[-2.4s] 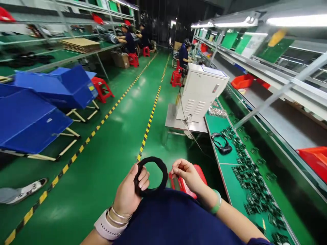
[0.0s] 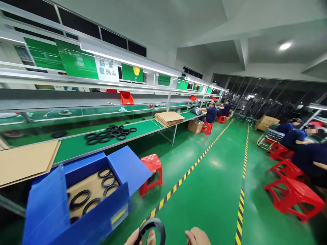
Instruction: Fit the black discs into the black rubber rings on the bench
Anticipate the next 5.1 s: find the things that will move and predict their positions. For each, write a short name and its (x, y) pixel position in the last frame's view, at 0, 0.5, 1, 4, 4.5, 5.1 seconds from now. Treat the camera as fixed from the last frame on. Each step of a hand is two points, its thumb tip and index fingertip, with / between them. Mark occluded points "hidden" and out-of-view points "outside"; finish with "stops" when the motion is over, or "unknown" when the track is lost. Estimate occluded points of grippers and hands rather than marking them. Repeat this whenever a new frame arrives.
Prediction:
black rubber ring: hidden (177, 145) (159, 140) (142, 130) (141, 130) (139, 128)
black ribbed disc: hidden hidden (105, 128) (105, 128) (105, 128) (118, 121)

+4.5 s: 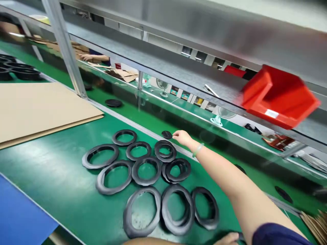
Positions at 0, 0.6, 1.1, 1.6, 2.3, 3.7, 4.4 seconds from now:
black rubber ring: (239, 240) (242, 230) (239, 207) (250, 209) (242, 202) stops
black ribbed disc: (167, 135) (196, 143) (255, 197) (241, 198) (237, 203) (239, 205) (235, 203)
left hand: outside outside/(240, 241) (237, 217)/(221, 201) (244, 223)/(234, 214) (241, 220)/(224, 203) (238, 221)/(224, 203) (235, 219)/(222, 199)
right hand: (173, 137)/(173, 137) (194, 139)/(194, 140) (254, 195)/(253, 196) (240, 199)/(241, 198) (238, 204)/(234, 205) (237, 209)/(230, 197) (233, 195)/(236, 197)

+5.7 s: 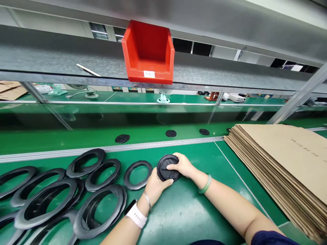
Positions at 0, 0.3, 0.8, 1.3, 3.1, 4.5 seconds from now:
black rubber ring: (169, 169) (136, 161) (75, 132) (84, 141) (93, 141) (92, 138)
black rubber ring: (138, 175) (138, 175) (138, 175) (138, 175) (138, 175) (162, 178)
black ribbed disc: (169, 169) (136, 161) (75, 132) (84, 141) (93, 141) (93, 138)
black ribbed disc: (122, 139) (122, 139) (121, 142) (177, 160) (174, 171) (161, 179)
right hand: (166, 169)/(170, 160) (151, 141)/(148, 147) (117, 139)/(117, 140) (170, 156)/(169, 159) (175, 170)/(174, 167) (164, 174)/(164, 174)

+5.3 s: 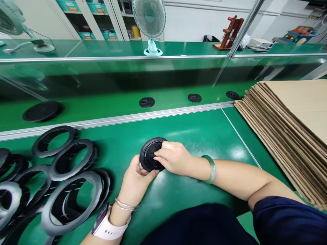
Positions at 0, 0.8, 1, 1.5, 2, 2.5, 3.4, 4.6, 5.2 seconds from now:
black rubber ring: (154, 155) (152, 155) (152, 156) (154, 155) (163, 154) (155, 156) (154, 157) (155, 150) (142, 150)
black ribbed disc: (155, 155) (156, 155) (156, 155) (156, 155) (155, 159) (156, 156) (156, 157) (154, 152) (138, 153)
left hand: (160, 169)/(149, 159) (162, 169)/(149, 158) (161, 169)/(149, 158) (160, 169)/(150, 158) (160, 173)/(151, 160) (161, 171)/(150, 159) (161, 170)/(150, 159) (157, 163)/(149, 149) (141, 159)/(136, 151)
right hand: (155, 158)/(157, 156) (155, 158)/(158, 157) (156, 158)/(159, 157) (157, 158)/(160, 159) (158, 159)/(158, 158) (157, 159)/(159, 158) (155, 159)/(158, 158) (157, 142)/(162, 141) (134, 154)/(140, 140)

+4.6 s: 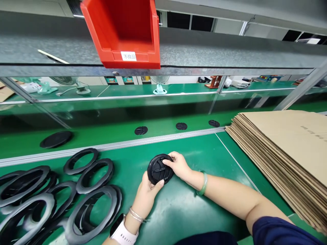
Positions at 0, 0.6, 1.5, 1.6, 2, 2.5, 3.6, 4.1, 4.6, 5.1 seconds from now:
black rubber ring: (161, 169) (143, 172) (109, 129) (111, 130) (112, 133) stops
black rubber ring: (95, 176) (95, 176) (95, 176) (95, 176) (96, 174) (167, 177) (163, 170) stops
black ribbed disc: (161, 169) (143, 172) (109, 129) (111, 130) (112, 133) stops
black ribbed disc: (141, 130) (141, 130) (137, 130) (141, 128) (162, 151) (181, 162) (168, 171) (163, 170) stops
left hand: (163, 179)/(156, 168) (151, 174)/(146, 168) (114, 135)/(111, 129) (114, 135)/(111, 128) (104, 175)/(103, 176) (169, 183)/(168, 166) (166, 182)/(159, 173) stops
right hand: (163, 161)/(167, 160) (145, 170)/(150, 159) (140, 128)/(139, 129) (143, 127)/(143, 127) (165, 148)/(164, 150) (186, 161)/(182, 161) (170, 170)/(170, 169) (166, 173)/(164, 175) stops

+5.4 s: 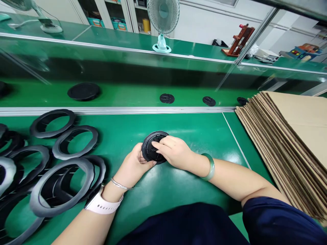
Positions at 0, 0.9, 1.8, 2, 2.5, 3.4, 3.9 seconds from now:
right hand: (160, 149)/(153, 146) (158, 138)/(163, 136) (155, 152)/(157, 136) (154, 151)/(158, 137) (156, 147)/(161, 137) (157, 139)/(160, 137) (157, 138)/(162, 138)

